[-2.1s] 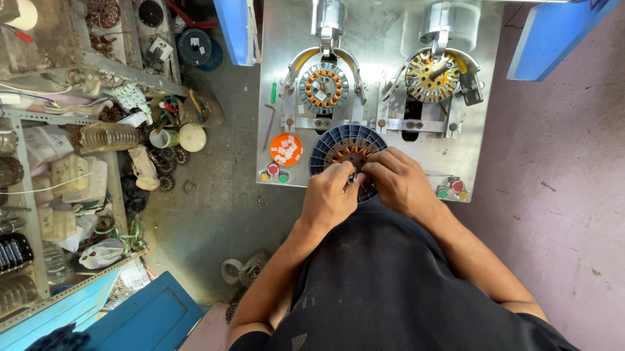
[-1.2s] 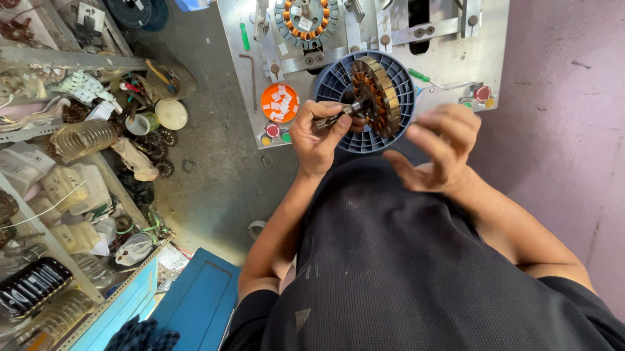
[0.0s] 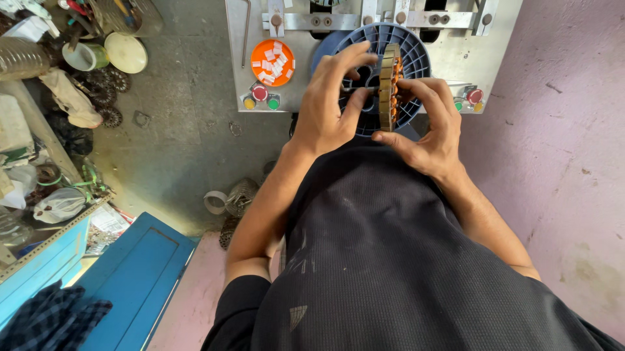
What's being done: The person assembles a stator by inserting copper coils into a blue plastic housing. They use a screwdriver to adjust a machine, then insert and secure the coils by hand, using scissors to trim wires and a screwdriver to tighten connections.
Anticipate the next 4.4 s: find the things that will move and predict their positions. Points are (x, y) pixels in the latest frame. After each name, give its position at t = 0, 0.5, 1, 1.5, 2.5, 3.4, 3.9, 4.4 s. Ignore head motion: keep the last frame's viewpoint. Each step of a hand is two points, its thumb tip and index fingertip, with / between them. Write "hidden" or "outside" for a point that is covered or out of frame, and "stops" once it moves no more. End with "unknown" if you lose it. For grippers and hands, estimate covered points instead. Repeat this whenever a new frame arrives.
copper-wound stator with steel shaft: (390, 89) (383, 88) (384, 91) (386, 92) (381, 86) (375, 68) (365, 73) (343, 68)
left hand: (367, 89)/(365, 45) (369, 84)/(368, 69) (245, 130)/(243, 126) (321, 109)/(316, 63) (343, 117)/(333, 119) (351, 89)/(355, 91) (328, 71)/(335, 84) (294, 71)/(304, 80)
right hand: (370, 142)/(400, 79) (383, 131)/(405, 75) (352, 106)/(346, 90) (380, 112)/(401, 75) (371, 120)/(400, 91) (344, 133)/(336, 131) (400, 62)/(405, 63) (384, 57)/(388, 52)

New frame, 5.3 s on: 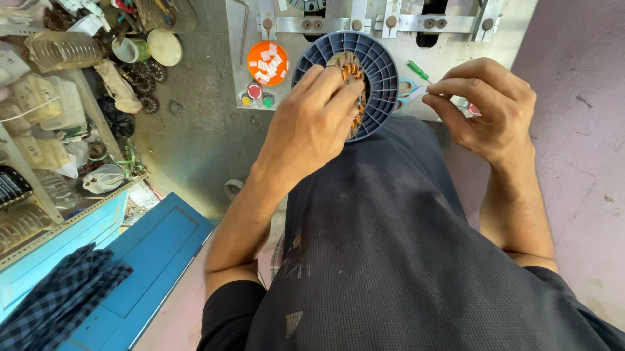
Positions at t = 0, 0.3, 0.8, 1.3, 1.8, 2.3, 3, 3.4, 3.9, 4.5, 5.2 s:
copper-wound stator with steel shaft: (347, 96) (345, 92) (355, 93) (370, 90) (372, 93) stops
left hand: (356, 106)/(358, 82) (348, 99)/(340, 97) (355, 97)/(348, 96) (369, 89)/(368, 88) (376, 93)/(376, 86) (379, 97)/(378, 91) (376, 98)/(378, 91) (377, 100)/(380, 90) (377, 99)/(377, 92) (378, 100)/(378, 93) (376, 101)/(374, 98)
right hand: (426, 90)/(435, 85) (421, 77)/(436, 70) (408, 95)/(404, 85) (391, 77)/(393, 68) (392, 99)/(391, 93) (396, 86)/(398, 79) (396, 102)/(399, 94) (390, 107)/(393, 100) (397, 93)/(401, 85) (398, 91)/(402, 85) (449, 81)/(454, 80)

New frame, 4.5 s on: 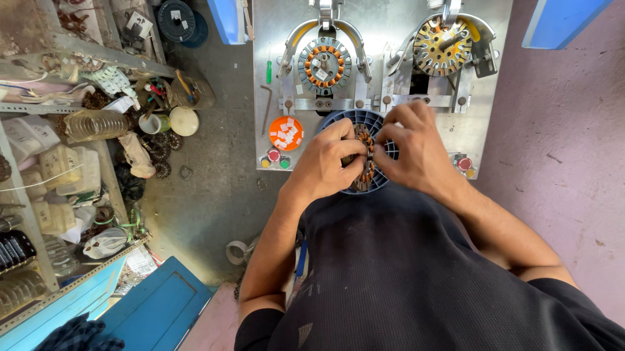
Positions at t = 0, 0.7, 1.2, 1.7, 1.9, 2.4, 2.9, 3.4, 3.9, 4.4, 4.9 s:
copper-wound stator with steel shaft: (361, 158) (358, 157) (363, 159) (361, 159) (364, 155) (363, 156) (362, 163) (355, 163) (352, 164) (340, 171) (322, 177)
left hand: (363, 159)/(363, 154) (362, 160)/(360, 158) (365, 153)/(364, 149) (366, 137)/(366, 134) (362, 150)/(366, 138) (341, 137)/(336, 136) (366, 156)/(366, 152) (324, 147)/(323, 143) (331, 157)/(332, 153) (326, 171)/(324, 165) (283, 179)/(278, 181)
right hand: (379, 152)/(382, 147) (419, 143)/(422, 142) (379, 166)/(380, 150) (374, 167)/(368, 158) (373, 158)/(371, 152) (371, 153)/(379, 144) (368, 158)/(380, 142) (363, 164)/(363, 156) (361, 163)/(364, 154) (392, 164)/(398, 159) (419, 162)/(422, 157)

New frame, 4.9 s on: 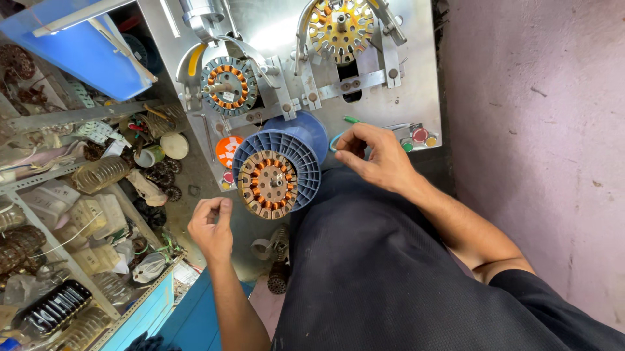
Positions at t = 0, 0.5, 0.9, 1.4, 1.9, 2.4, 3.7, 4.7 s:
copper-wound stator with steel shaft: (268, 184) (283, 170) (292, 162) (297, 160) (308, 164) (322, 162) (306, 169) (294, 167)
left hand: (228, 199)/(226, 201) (270, 191)/(257, 180) (274, 183)/(268, 177) (279, 176)/(270, 169) (284, 190)/(273, 179) (304, 185)/(297, 174) (208, 225)/(209, 223) (262, 186)/(266, 182)
right hand: (339, 155)/(341, 147) (307, 200)/(307, 183) (286, 211)/(285, 165) (290, 199)/(303, 167) (308, 196)/(336, 180) (316, 201)/(345, 184) (292, 203)/(316, 190) (266, 215)/(263, 216)

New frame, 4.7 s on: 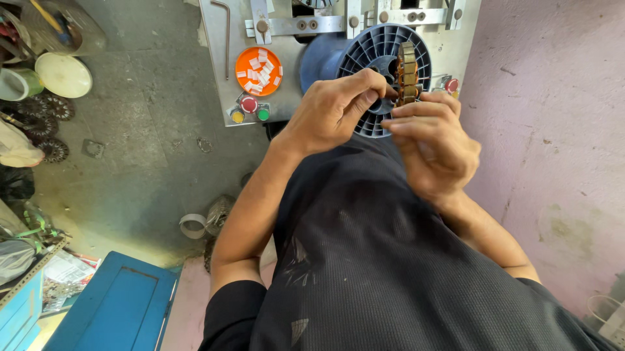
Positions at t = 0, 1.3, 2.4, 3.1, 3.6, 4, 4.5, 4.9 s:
copper-wound stator with steel shaft: (407, 80) (402, 93) (417, 82) (445, 89) (409, 83) (399, 80) stops
left hand: (378, 95)/(381, 92) (413, 70)/(411, 68) (414, 86)/(411, 81) (451, 42)/(442, 44) (413, 99)/(411, 84) (398, 87)/(394, 87) (395, 84)/(394, 79) (393, 86)/(393, 80)
right hand: (394, 126)/(396, 126) (455, 76)/(457, 71) (448, 85)/(466, 74) (479, 77)/(483, 72) (473, 67)/(487, 59) (475, 53)/(489, 47) (418, 92)/(421, 76) (419, 93)/(423, 84)

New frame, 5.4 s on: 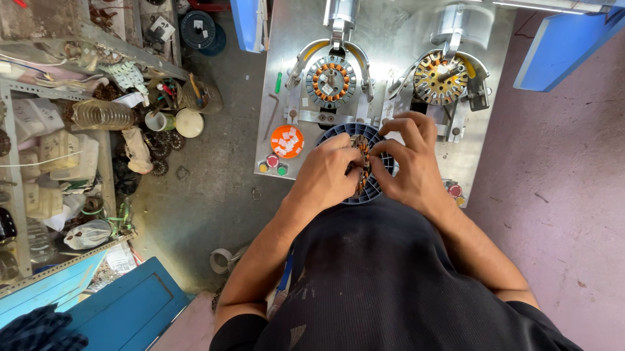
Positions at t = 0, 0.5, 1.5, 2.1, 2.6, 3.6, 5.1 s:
left hand: (358, 168)/(359, 164) (357, 167)/(359, 164) (359, 169)/(360, 165) (360, 170)/(360, 165) (359, 168)/(358, 164) (352, 160)/(357, 154) (335, 152)/(332, 153)
right hand: (375, 166)/(375, 159) (372, 175)/(372, 168) (373, 174)/(373, 167) (371, 174)/(371, 166) (370, 175)/(372, 166) (389, 169)/(390, 164) (365, 170)/(373, 161)

